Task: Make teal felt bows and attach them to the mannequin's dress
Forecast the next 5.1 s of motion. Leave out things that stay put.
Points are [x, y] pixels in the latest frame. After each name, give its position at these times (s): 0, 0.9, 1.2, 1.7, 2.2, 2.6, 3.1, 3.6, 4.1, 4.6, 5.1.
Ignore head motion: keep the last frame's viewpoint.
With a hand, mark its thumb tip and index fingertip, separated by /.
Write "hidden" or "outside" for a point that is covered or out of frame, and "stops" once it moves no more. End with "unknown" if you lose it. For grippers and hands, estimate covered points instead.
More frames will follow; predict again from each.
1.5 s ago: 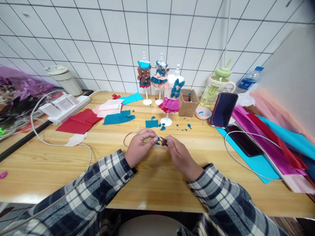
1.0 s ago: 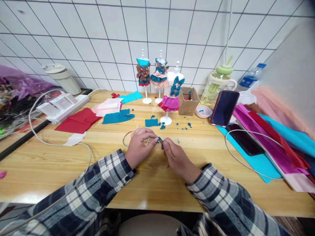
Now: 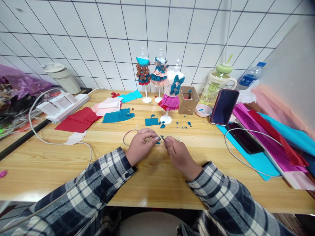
left hand: [160, 138]/[159, 140] [164, 144]/[162, 136] [165, 143]/[163, 141] [164, 143]/[162, 146] [165, 146]/[162, 147] [165, 146]/[160, 149] [164, 146]/[160, 149] [164, 147]/[161, 148] [163, 144]/[161, 146] [163, 146]/[162, 146] [163, 147]/[161, 149]
right hand: [166, 139]/[166, 148] [167, 140]/[166, 141] [167, 138]/[166, 140] [166, 140]/[164, 138] [165, 141]/[165, 142] [166, 140]/[165, 140] [168, 139]/[166, 133] [167, 142]/[164, 135] [164, 140]/[164, 141] [166, 141]/[165, 140] [165, 144]/[164, 143]

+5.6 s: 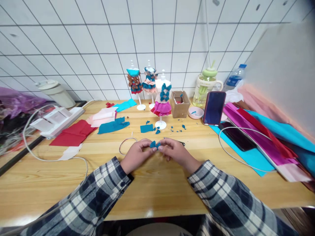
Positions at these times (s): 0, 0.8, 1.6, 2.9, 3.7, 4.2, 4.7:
small teal bow: [155, 144] [157, 144] [163, 101] [163, 101] [164, 100] [164, 102] [165, 105]
mini mannequin with magenta skirt: [162, 103] [162, 103] [160, 102] [160, 101] [162, 100] [161, 99] [159, 96]
left hand: [157, 149]/[157, 151] [156, 147]/[155, 149] [162, 121]/[160, 119] [163, 122]/[163, 125] stops
right hand: [158, 147]/[158, 145] [159, 145]/[159, 141] [167, 106]/[167, 106] [166, 103]/[171, 107] [169, 104]/[168, 103] [169, 103]/[177, 99] [180, 96]/[180, 98]

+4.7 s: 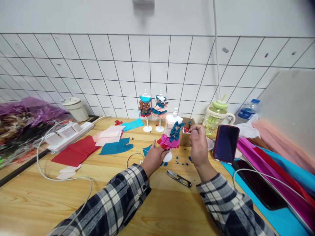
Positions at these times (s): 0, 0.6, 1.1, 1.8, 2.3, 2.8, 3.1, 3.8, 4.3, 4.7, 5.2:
small teal bow: [174, 136] [183, 133] stops
mini mannequin with magenta skirt: [170, 135] [177, 134] stops
thin white tape roll: [136, 161] [136, 161] [137, 161] [134, 151] [158, 165] [153, 170] [154, 179] [146, 175] [141, 174] [143, 173] [146, 170]
left hand: [168, 151]/[170, 153] [159, 150]/[160, 152] [135, 175]/[134, 167] [131, 159]/[132, 159] [149, 183]/[157, 179] [150, 189]/[160, 186] [153, 202]/[160, 193] [153, 188]/[157, 174] [154, 181]/[159, 178] [151, 179]/[158, 171] [153, 181]/[154, 163]
right hand: [191, 132]/[190, 132] [191, 154]/[190, 156] [166, 172]/[165, 161] [173, 165]/[172, 157] [163, 175]/[165, 155] [169, 180]/[166, 162] [165, 178]/[163, 163] [163, 178]/[160, 176] [159, 187]/[155, 177] [159, 186]/[157, 181] [158, 186]/[155, 181]

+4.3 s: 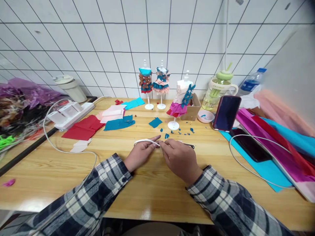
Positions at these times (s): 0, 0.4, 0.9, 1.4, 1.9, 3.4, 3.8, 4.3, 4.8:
black thread snips: [189, 146] [189, 146] [189, 146] [189, 146] hidden [163, 154] [173, 149] [166, 157] [162, 161]
thin white tape roll: [146, 143] [148, 142] [151, 140] [152, 144] [149, 140] [142, 137] [139, 134] [140, 135] [142, 137]
white tape backing strip: hidden hidden [163, 162] [160, 174] [154, 171] [157, 169] [158, 165] [158, 170] hidden
left hand: [160, 144]/[163, 143] [157, 143]/[162, 138] [158, 144]/[158, 132] [162, 150]/[166, 141] [154, 139]/[157, 148] [151, 139]/[151, 144] [148, 135]/[148, 140] [149, 137]/[149, 142] [152, 141]/[150, 147]
right hand: [164, 148]/[159, 142] [164, 148]/[161, 145] [163, 147]/[160, 144] [163, 147]/[161, 146] [168, 144]/[165, 145] [158, 150]/[160, 150] [169, 147]/[169, 137] [165, 145]/[157, 146] [162, 147]/[153, 154]

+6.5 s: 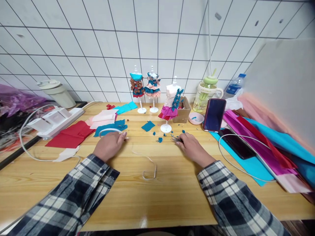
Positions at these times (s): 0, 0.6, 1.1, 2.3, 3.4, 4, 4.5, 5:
black thread snips: [178, 139] [185, 144] stops
small teal felt rectangle: [148, 126] [148, 126] [141, 146] [159, 148] [159, 152] stops
right hand: [177, 142]/[179, 141] [158, 142]/[156, 135] [142, 154]/[143, 152] [162, 154]/[162, 154] stops

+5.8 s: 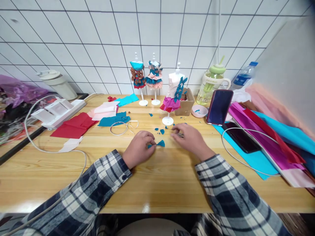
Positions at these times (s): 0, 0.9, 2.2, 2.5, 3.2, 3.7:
black thread snips: [180, 135] [181, 132] [173, 142] [172, 145] [176, 146] hidden
small teal felt rectangle: [158, 144] [159, 144] [171, 163] [171, 161] [163, 143] [158, 133]
left hand: [155, 146]/[155, 147] [157, 146]/[156, 148] [164, 158]/[167, 160] [167, 157]/[167, 159] [159, 143]/[160, 144] [156, 136]/[155, 140]
right hand: [172, 136]/[172, 133] [174, 133]/[180, 133] [173, 137]/[173, 137] [170, 139]/[169, 141] [173, 131]/[170, 133] [159, 136]/[161, 139]

